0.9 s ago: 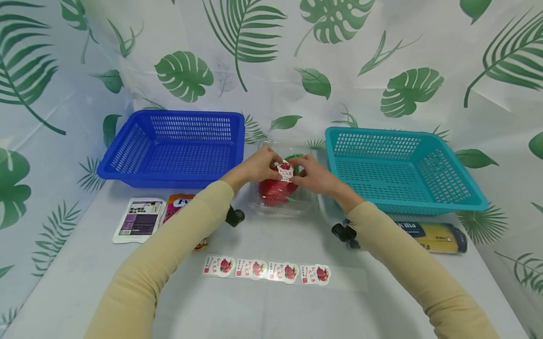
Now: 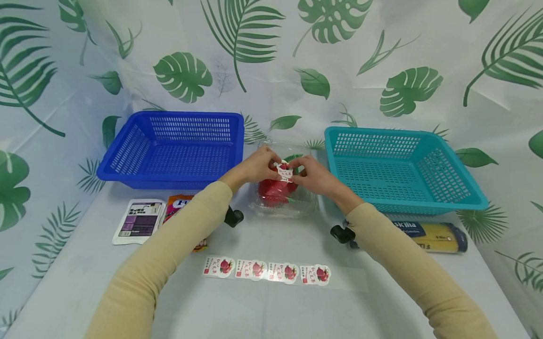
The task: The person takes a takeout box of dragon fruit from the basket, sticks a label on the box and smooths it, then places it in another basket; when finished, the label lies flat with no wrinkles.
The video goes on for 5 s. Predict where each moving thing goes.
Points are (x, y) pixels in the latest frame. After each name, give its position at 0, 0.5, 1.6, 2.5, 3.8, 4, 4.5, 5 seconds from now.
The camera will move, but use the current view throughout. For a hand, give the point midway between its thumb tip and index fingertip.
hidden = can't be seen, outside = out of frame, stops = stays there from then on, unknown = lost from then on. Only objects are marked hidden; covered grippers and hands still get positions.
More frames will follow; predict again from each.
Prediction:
left hand: (290, 171) (290, 170) (290, 170) (291, 170) (275, 178) stops
right hand: (299, 174) (299, 174) (312, 170) stops

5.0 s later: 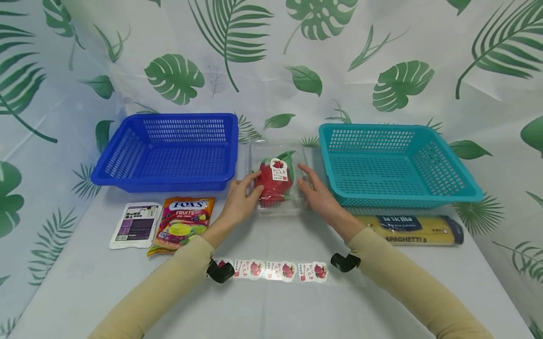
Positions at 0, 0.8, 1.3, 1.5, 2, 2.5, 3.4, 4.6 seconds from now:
clear plastic box of dragon fruit: (276, 177) (282, 164) (319, 126) (326, 111) (317, 117) (325, 120) (366, 133) (380, 161)
white dragon fruit label sticker: (279, 169) (288, 159) (326, 120) (333, 106) (324, 111) (330, 114) (370, 126) (381, 153)
left hand: (271, 178) (274, 168) (285, 169) (306, 174) (334, 170) (340, 170) stops
right hand: (308, 171) (319, 161) (361, 126) (369, 115) (362, 117) (367, 120) (409, 130) (417, 147)

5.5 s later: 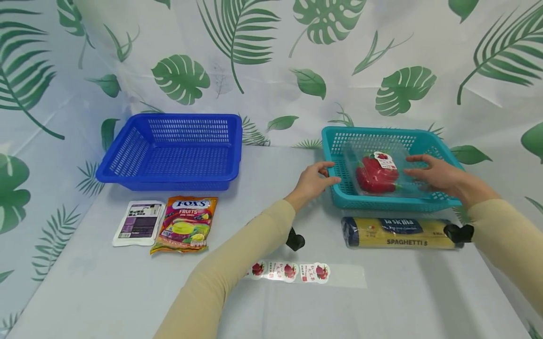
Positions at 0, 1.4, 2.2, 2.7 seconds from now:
right hand: (413, 164) (415, 173) (417, 175) unknown

